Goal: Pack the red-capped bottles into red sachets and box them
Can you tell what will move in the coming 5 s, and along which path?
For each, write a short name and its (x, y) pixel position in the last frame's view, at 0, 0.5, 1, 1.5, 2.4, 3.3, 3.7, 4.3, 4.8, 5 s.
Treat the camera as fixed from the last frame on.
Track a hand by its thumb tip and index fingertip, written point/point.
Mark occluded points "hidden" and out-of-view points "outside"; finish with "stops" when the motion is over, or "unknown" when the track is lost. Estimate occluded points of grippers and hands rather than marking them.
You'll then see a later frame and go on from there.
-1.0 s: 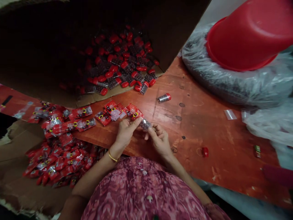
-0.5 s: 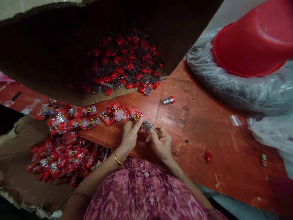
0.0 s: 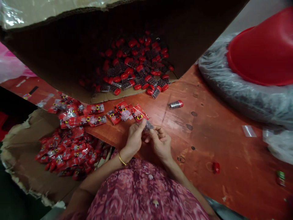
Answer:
red-capped bottle of dark beads: (176, 105) (176, 105) (176, 105) (176, 105) (166, 119) (170, 121) (170, 121) (169, 120) (166, 127) (166, 129)
red printed sachet: hidden hidden (141, 121) (141, 121) (141, 120) (147, 118) (147, 121) stops
bunch of filled red sachets: (83, 116) (83, 116) (80, 119) (73, 117) hidden hidden hidden hidden hidden hidden
left hand: (145, 119)/(151, 123) (147, 123)/(148, 132) (77, 125)/(92, 126) (95, 118)/(94, 115) (143, 125)/(145, 122) (148, 118)/(149, 114) (153, 123)/(150, 127) (151, 118)/(147, 121) stops
right hand: (150, 130)/(150, 130) (145, 127)/(148, 132) (153, 124)/(150, 131) (155, 124)/(152, 131) (160, 124)/(161, 117) (151, 123)/(147, 121) (155, 123)/(153, 130) (164, 122)/(173, 118) (174, 129)/(170, 126) (174, 129)/(170, 125)

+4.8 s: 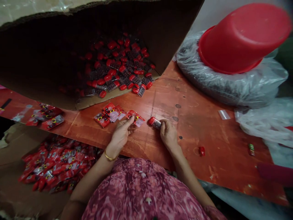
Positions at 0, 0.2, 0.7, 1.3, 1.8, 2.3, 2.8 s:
red-capped bottle of dark beads: (155, 123) (154, 124) (152, 124) (150, 133) (147, 129) (142, 126) (145, 126)
left hand: (136, 117)/(134, 121) (136, 117)/(134, 121) (133, 116)/(131, 120) (140, 119)/(139, 123) (144, 123)/(141, 122) (141, 120)/(141, 125) (143, 121)/(145, 126)
right hand: (162, 123)/(158, 121) (161, 123)/(159, 120) (155, 129)/(154, 123) (152, 136)/(149, 135) (149, 131)/(145, 130) (145, 127)/(143, 130) (145, 128)/(142, 128)

